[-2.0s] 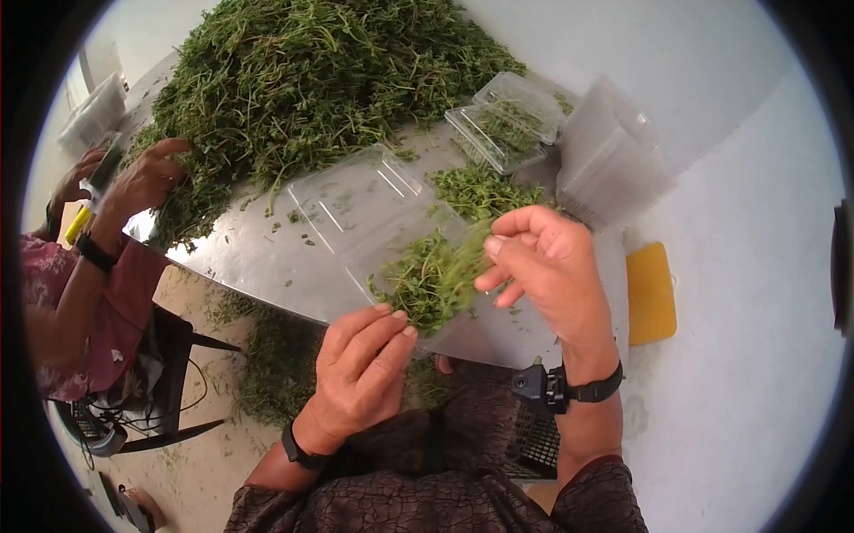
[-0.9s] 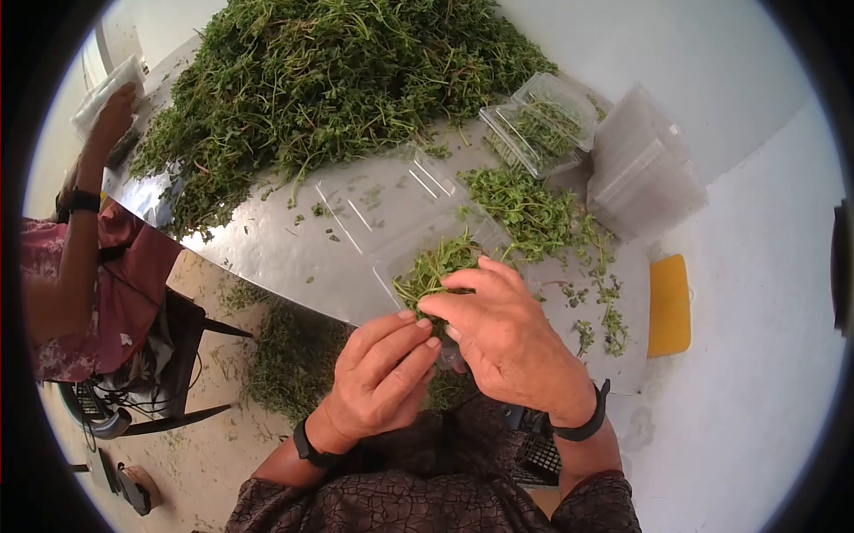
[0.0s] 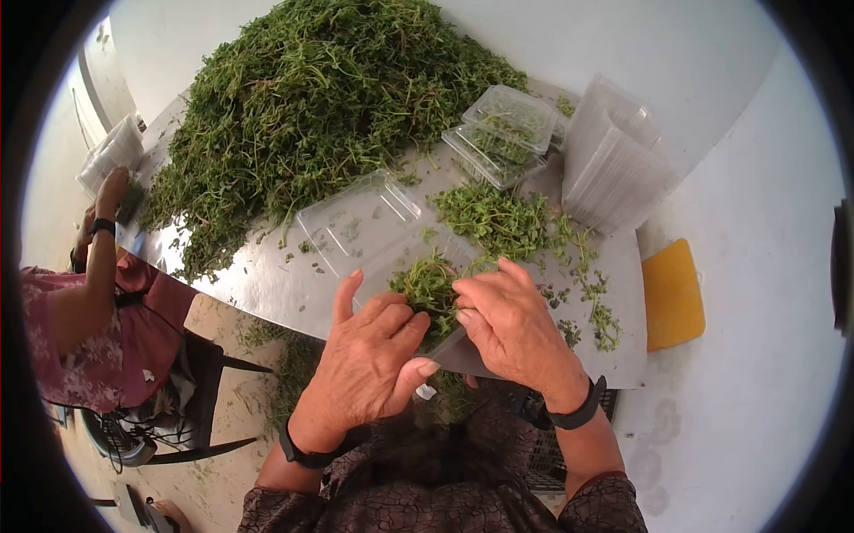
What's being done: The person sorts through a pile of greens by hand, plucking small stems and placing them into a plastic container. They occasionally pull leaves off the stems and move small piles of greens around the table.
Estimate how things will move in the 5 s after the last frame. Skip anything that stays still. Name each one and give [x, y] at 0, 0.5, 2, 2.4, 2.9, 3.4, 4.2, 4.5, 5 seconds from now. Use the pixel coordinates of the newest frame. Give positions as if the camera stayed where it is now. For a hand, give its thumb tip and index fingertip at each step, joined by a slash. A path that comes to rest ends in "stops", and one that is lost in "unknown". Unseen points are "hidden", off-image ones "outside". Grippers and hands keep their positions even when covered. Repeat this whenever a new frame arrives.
left hand: [441, 363]/[423, 320] [439, 358]/[413, 317] [423, 366]/[404, 320] [420, 371]/[405, 326] [414, 370]/[405, 327] [413, 370]/[408, 329] [408, 371]/[407, 328] [402, 369]/[397, 326] [379, 358]/[392, 324]
right hand: [465, 312]/[460, 284] [464, 310]/[461, 288] [502, 283]/[502, 243] [494, 277]/[496, 250] [467, 285]/[458, 265] [481, 293]/[479, 272] [448, 301]/[454, 270] [442, 303]/[453, 284] [525, 230]/[524, 203]

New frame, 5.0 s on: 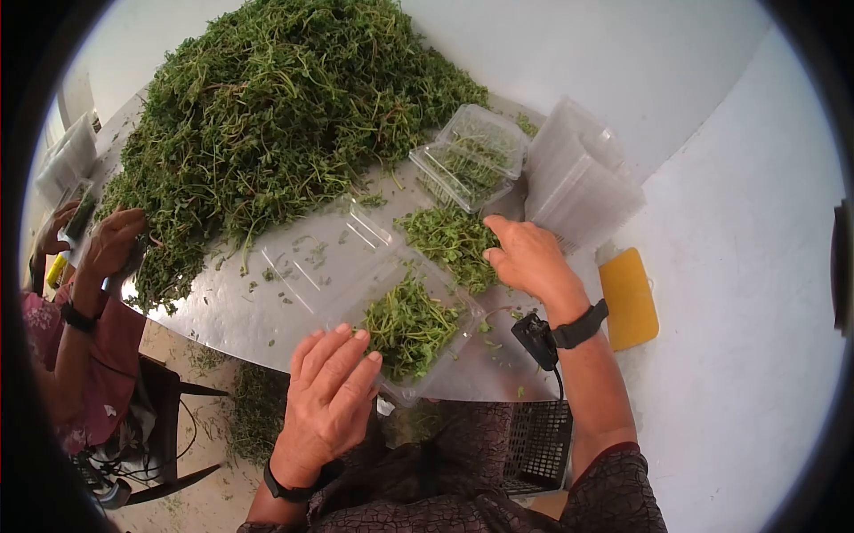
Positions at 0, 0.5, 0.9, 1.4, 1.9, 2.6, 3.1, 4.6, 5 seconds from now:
leafy green sprig: hidden [507, 242] [523, 261] [416, 327] hidden hidden hidden hidden hidden
left hand: [359, 391]/[374, 358] [347, 381]/[362, 360] [346, 385]/[363, 359] [326, 392]/[335, 364] [347, 395]/[353, 364] [350, 393]/[357, 369] [351, 396]/[355, 372] [384, 401]/[375, 362] [426, 396]/[401, 360]
right hand: [494, 254]/[492, 226] [536, 247]/[529, 236] [546, 266]/[539, 257] [455, 325]/[442, 300] [518, 273]/[517, 249] [512, 261]/[510, 252] [491, 288]/[496, 255] [479, 321]/[472, 309] [434, 350]/[429, 338]

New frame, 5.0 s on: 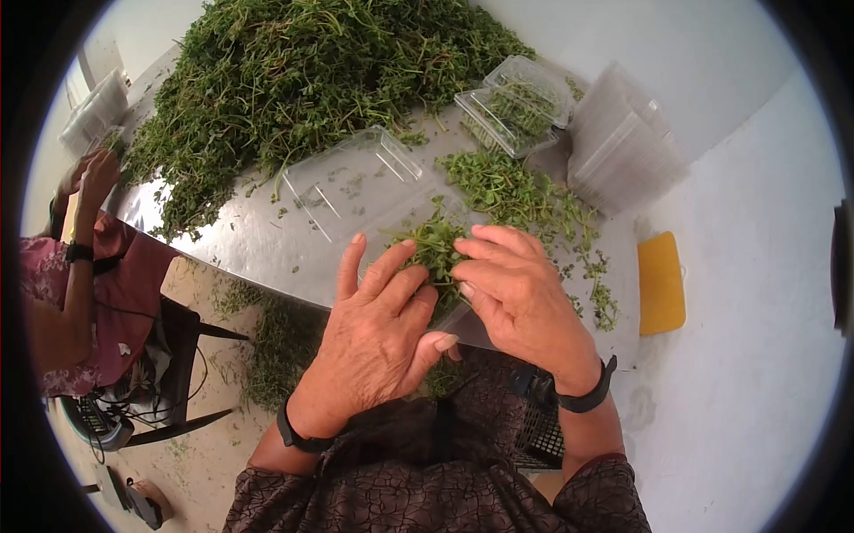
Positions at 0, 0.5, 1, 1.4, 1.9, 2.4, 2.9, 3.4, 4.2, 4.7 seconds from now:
left hand: [453, 335]/[431, 295] [444, 337]/[417, 298] [438, 333]/[414, 304] [431, 335]/[411, 307] [410, 339]/[397, 298] [436, 330]/[414, 290] [436, 329]/[415, 291] [452, 331]/[429, 298] [436, 335]/[415, 306] [437, 325]/[406, 307]
right hand: [466, 288]/[463, 274] [459, 297]/[455, 277] [459, 286]/[460, 274] [473, 277]/[475, 264] [438, 265]/[433, 247] [529, 278]/[515, 256] [501, 280]/[493, 266] [506, 316]/[490, 299] [468, 307]/[455, 284] [455, 287]/[470, 285]

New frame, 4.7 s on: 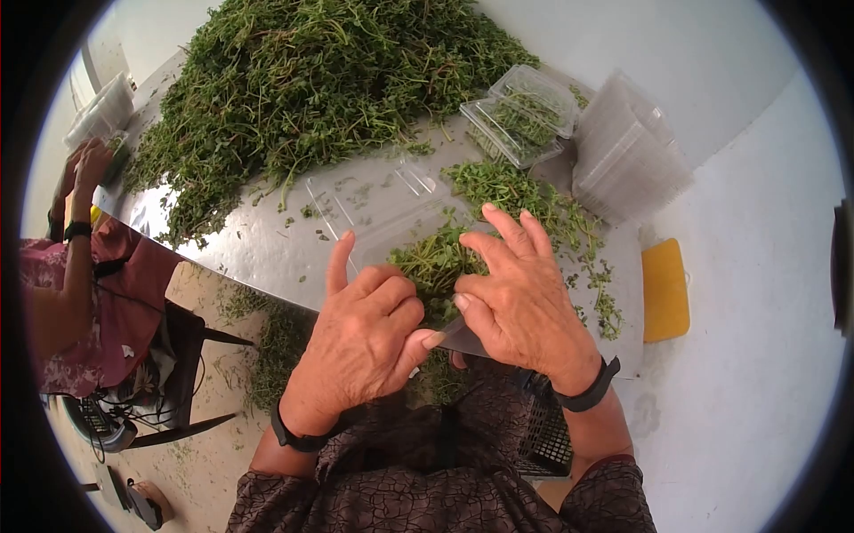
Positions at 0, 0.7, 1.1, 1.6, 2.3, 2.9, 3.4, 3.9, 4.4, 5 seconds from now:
small tangle of leafy stems: hidden hidden hidden hidden hidden hidden [515, 202] [541, 209] [542, 199] [470, 237]
left hand: [442, 336]/[412, 317] [461, 336]/[438, 299] [447, 329]/[419, 294] [381, 348]/[384, 290] [407, 322]/[396, 293] [398, 318]/[406, 296] [397, 322]/[403, 303] [394, 321]/[404, 303] [403, 318]/[423, 283] [437, 292]/[417, 218]
right hand: [460, 298]/[475, 296] [453, 284]/[449, 268] [466, 271]/[470, 260] [481, 323]/[464, 294] [605, 242]/[601, 212] [509, 209]/[522, 196] [539, 200]/[542, 201] [577, 201]/[571, 207] [583, 202]/[562, 206] [498, 250]/[473, 247]

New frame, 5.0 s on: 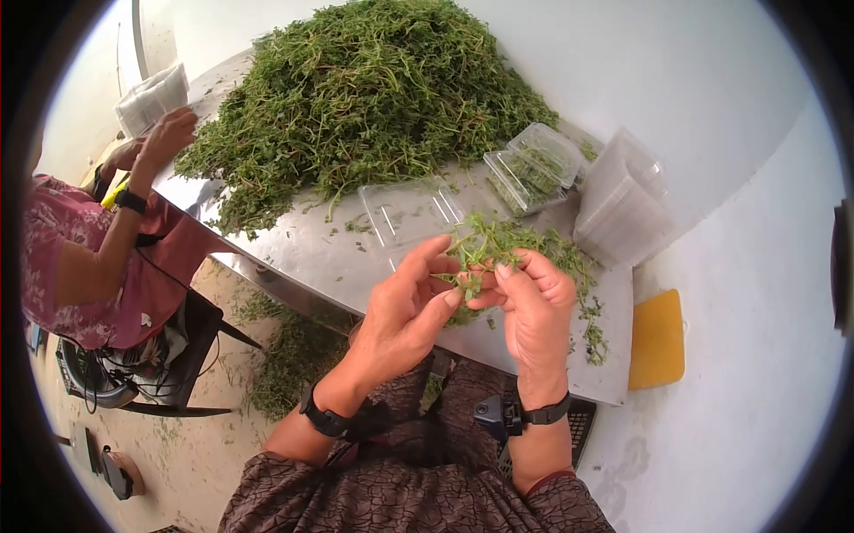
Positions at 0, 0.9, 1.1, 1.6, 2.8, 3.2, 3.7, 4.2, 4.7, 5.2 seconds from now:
small tangle of leafy stems: [482, 255] [447, 260] [433, 269] [430, 291] [425, 343] [397, 317] [404, 251] hidden hidden hidden
left hand: [452, 294]/[443, 238] [426, 270]/[451, 254] [442, 281]/[455, 256] [419, 293]/[444, 269] [421, 345]/[448, 339] [395, 314]/[420, 310] [389, 272]/[402, 231] [398, 274]/[419, 250] [442, 340]/[443, 310] [423, 346]/[433, 328]
right hand: [501, 264]/[483, 261] [455, 295]/[459, 277] [457, 307]/[452, 286] [474, 316]/[479, 287] [526, 348]/[513, 347] [563, 353]/[550, 351] [517, 355]/[512, 361] [510, 344]/[511, 349] [565, 310]/[570, 301] [530, 255]/[545, 239]

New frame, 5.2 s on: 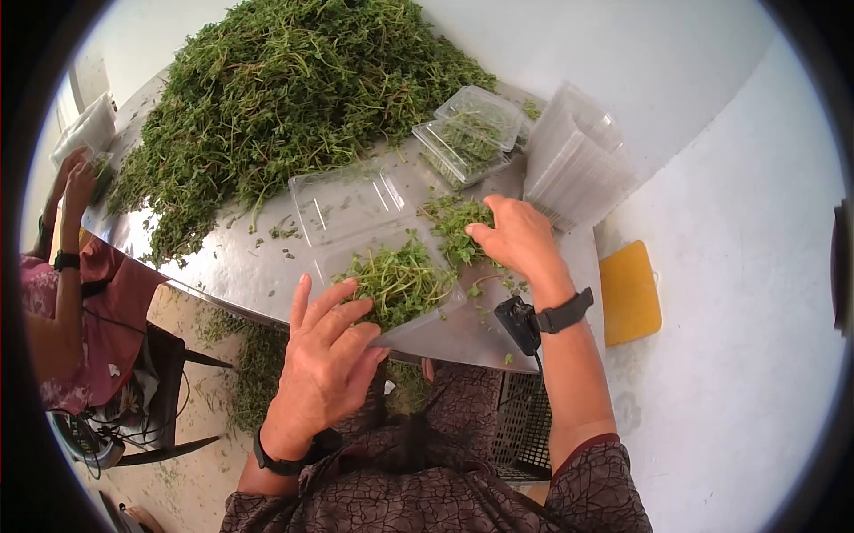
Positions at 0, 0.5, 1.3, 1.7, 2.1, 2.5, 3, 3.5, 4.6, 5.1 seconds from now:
branched leafy green sprig: hidden [494, 221] [397, 299] [343, 320] [338, 347] [357, 356] [366, 356] [366, 368] [345, 392] [304, 366]
left hand: [369, 353]/[373, 333] [361, 354]/[366, 330] [362, 367]/[350, 264] [343, 334]/[355, 273] [295, 319]/[334, 304] [321, 331]/[361, 317] [375, 362]/[387, 356] [375, 363]/[381, 356] [367, 391]/[373, 390] [321, 364]/[336, 358]
right hand: [476, 230]/[491, 211] [519, 211]/[514, 208] [444, 306]/[436, 291] [378, 373]/[361, 362] [383, 395]/[389, 367] [400, 390]/[403, 380] [455, 358]/[456, 346] [453, 379]/[464, 349] [421, 393]/[416, 389] [384, 280]/[390, 246]

